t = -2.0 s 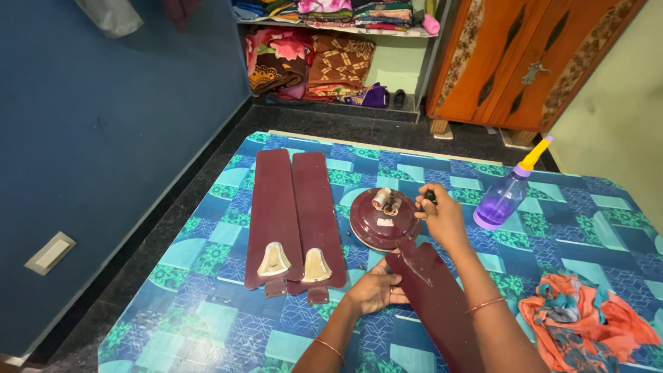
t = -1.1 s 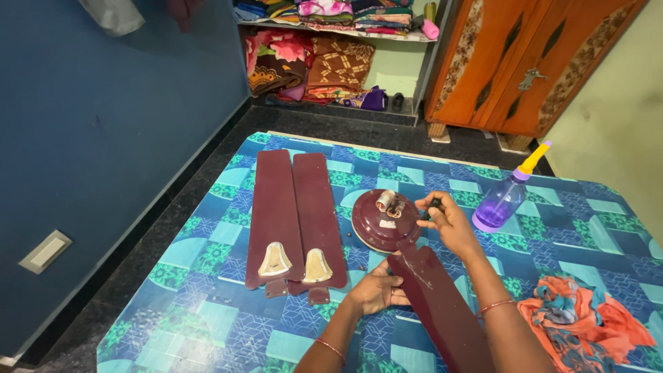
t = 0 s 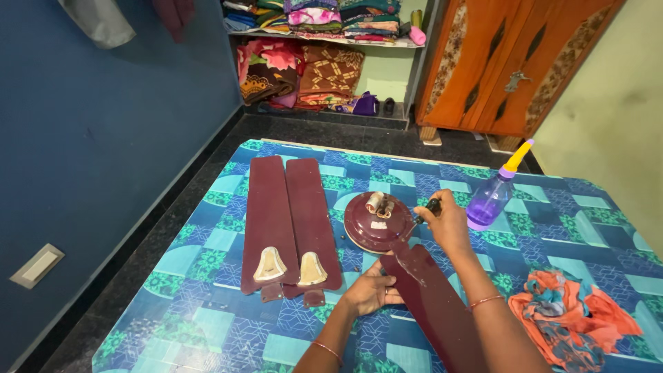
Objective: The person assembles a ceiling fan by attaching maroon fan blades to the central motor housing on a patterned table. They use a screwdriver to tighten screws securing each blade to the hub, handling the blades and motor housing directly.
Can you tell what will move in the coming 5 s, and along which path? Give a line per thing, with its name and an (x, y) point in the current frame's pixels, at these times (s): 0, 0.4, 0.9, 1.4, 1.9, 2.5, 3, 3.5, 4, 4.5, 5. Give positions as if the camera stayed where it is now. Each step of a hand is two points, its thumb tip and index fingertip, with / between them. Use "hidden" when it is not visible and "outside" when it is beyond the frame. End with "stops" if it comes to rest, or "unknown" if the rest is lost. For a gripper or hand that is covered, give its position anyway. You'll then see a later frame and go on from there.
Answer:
dark-handled screwdriver: (425, 214) (412, 219) (422, 211) (422, 212) (427, 228) (445, 263) (450, 269) stops
maroon fan blade: (437, 307) (436, 306) (435, 298) (439, 300) (437, 311) (439, 313) (431, 313) (431, 313) (431, 313) (422, 294) (421, 288)
left hand: (395, 279)/(396, 250) (395, 279)/(398, 250) (396, 280)/(398, 251) (397, 278)/(398, 250) (392, 281)/(393, 256) (393, 281)/(397, 263) (362, 275)/(366, 271) (348, 282)/(347, 273) (366, 273)/(367, 264) (384, 260)/(388, 262) (387, 264)/(391, 269)
right hand: (415, 210)/(432, 205) (411, 222)/(413, 212) (414, 214)/(422, 207) (415, 214)/(424, 203) (423, 229)/(429, 223) (450, 270)/(447, 262) (400, 255)/(397, 250) (356, 270)/(356, 267) (388, 240)/(384, 236) (400, 245)/(395, 240) (399, 243)/(395, 237)

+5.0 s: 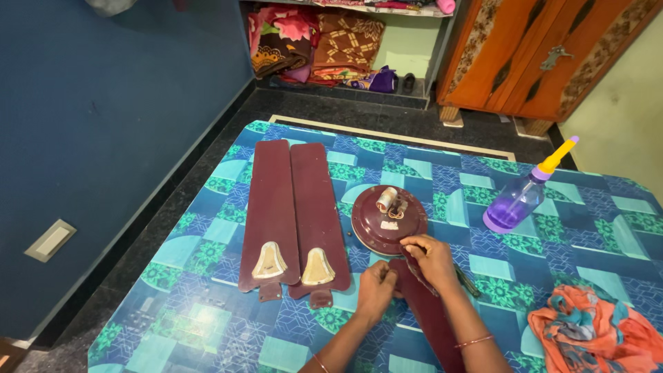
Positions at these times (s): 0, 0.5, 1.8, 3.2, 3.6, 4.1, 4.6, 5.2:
dark-handled screwdriver: (465, 282) (465, 282) (465, 282) (465, 282) (464, 279) (463, 277) (462, 275) (443, 233)
maroon fan blade: (431, 313) (437, 316) (436, 315) (426, 318) (428, 320) (433, 321) (443, 329) (444, 333)
left hand: (394, 270)/(398, 276) (395, 271)/(398, 279) (396, 274)/(392, 259) (390, 276)/(386, 258) (390, 277)/(387, 260) (409, 291)/(416, 288) (403, 287)/(411, 279) (404, 287)/(412, 279)
right hand: (409, 248)/(405, 241) (419, 249)/(413, 239) (407, 247)/(404, 244) (402, 249)/(394, 242) (405, 247)/(399, 245) (427, 239)/(424, 233) (461, 284)/(470, 277) (445, 227)/(453, 208)

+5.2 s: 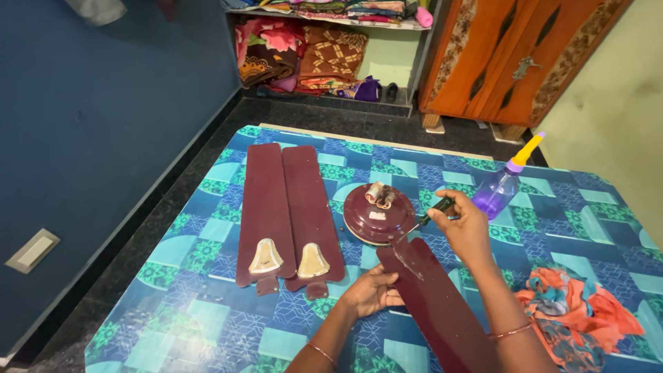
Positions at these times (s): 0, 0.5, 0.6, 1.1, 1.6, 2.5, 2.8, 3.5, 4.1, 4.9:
dark-handled screwdriver: (429, 217) (422, 215) (421, 214) (418, 214) (415, 212) (414, 211) (410, 213) (419, 205) (416, 220) (412, 236)
right hand: (430, 213)/(438, 195) (418, 211)/(429, 203) (416, 210)/(427, 201) (410, 211)/(423, 206) (407, 209)/(421, 204) (407, 209)/(421, 204) (404, 209)/(416, 199) (428, 201)/(422, 193) (392, 236)/(390, 232) (399, 241)/(402, 234)

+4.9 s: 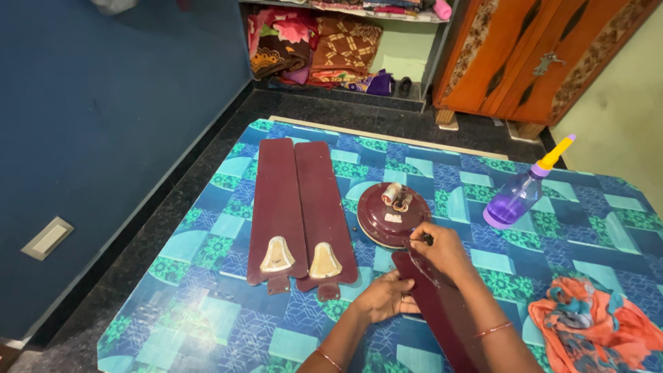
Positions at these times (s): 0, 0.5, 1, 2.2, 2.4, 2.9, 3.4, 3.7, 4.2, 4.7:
dark-handled screwdriver: (427, 239) (426, 244) (442, 247) (445, 247) (446, 247) (447, 252) (438, 240) (426, 238) (457, 234) (455, 237)
left hand: (412, 280)/(421, 272) (377, 264)/(379, 266) (383, 268)/(382, 260) (416, 238)/(417, 238) (420, 235)/(424, 238) (417, 239)/(422, 238) (390, 259)/(380, 245) (409, 275)/(411, 273) (410, 275)/(418, 268) (410, 278)/(419, 267)
right hand: (413, 243)/(415, 236) (411, 249)/(412, 242) (424, 248)/(425, 243) (424, 246)/(425, 243) (425, 246)/(427, 242) (427, 245)/(428, 237) (420, 244)/(421, 238) (413, 243)/(412, 237) (410, 236)/(408, 237) (408, 236)/(410, 238)

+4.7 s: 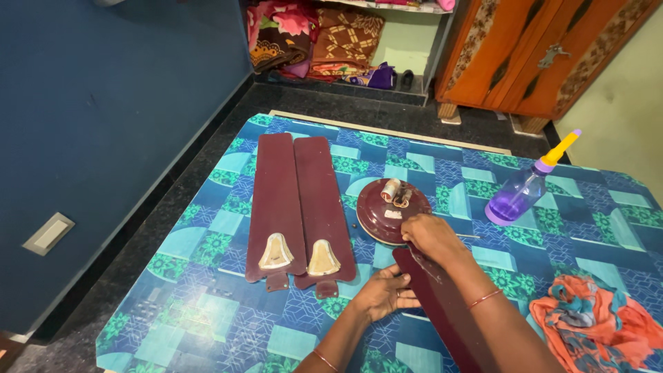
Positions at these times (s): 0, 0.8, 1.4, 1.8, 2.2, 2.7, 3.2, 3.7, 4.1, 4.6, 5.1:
dark-handled screwdriver: (456, 235) (461, 251) (468, 256) (467, 254) (467, 254) (453, 242) (440, 230) (427, 220) (426, 207) (421, 212) (418, 215)
right hand: (407, 234)/(409, 236) (402, 238)/(413, 235) (402, 234)/(412, 234) (408, 235)/(405, 233) (407, 236)/(406, 233) (408, 237)/(404, 234) (404, 239)/(408, 236) (415, 215)/(423, 220) (428, 199)/(421, 194) (422, 205)/(416, 200) (419, 207)/(412, 201)

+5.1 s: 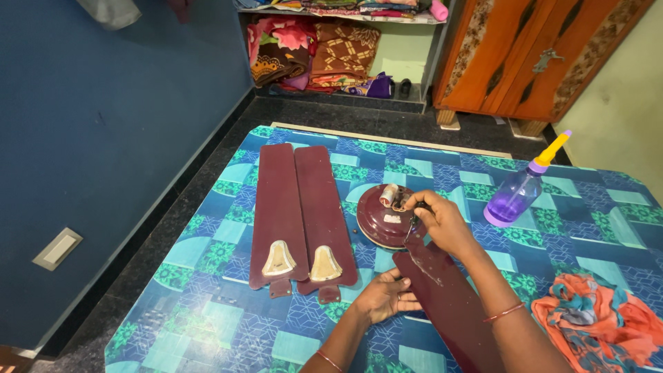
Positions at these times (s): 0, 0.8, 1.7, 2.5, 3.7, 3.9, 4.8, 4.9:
left hand: (409, 279)/(421, 270) (409, 279)/(421, 270) (410, 280)/(421, 271) (409, 280)/(420, 270) (408, 280)/(418, 266) (407, 278)/(418, 266) (402, 263)/(425, 274) (402, 262)/(425, 274)
right hand: (416, 210)/(409, 205) (413, 214)/(407, 208) (415, 218)/(408, 214) (408, 215)/(417, 207) (414, 198)/(418, 196) (414, 201)/(408, 195) (431, 200)/(418, 195) (422, 201)/(415, 195)

